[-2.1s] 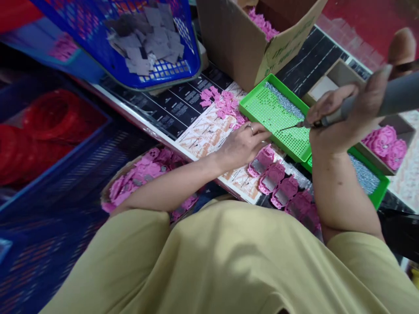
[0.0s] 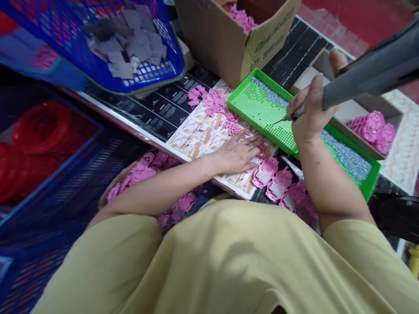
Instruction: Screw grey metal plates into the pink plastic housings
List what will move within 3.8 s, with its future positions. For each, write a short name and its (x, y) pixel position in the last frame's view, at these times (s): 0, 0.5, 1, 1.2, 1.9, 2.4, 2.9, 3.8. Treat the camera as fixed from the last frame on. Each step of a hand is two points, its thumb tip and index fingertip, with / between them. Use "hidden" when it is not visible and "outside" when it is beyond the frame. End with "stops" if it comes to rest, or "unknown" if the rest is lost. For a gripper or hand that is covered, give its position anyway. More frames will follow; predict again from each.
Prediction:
grey electric screwdriver: (360, 78) (343, 67) (371, 140) (371, 146) (374, 97) (352, 83) (372, 140) (409, 130)
left hand: (257, 164)/(257, 153) (262, 173)/(267, 160) (265, 182)/(275, 167) (267, 182)/(276, 167) (270, 182)/(273, 166) (269, 180)/(274, 164) (269, 179)/(275, 164) (273, 187)/(280, 169)
right hand: (320, 74)/(326, 55) (296, 75)/(300, 67) (338, 122)/(337, 105) (321, 139)/(325, 125) (344, 79)/(313, 115) (315, 81)/(317, 73) (326, 134)/(343, 109) (404, 102)/(371, 90)

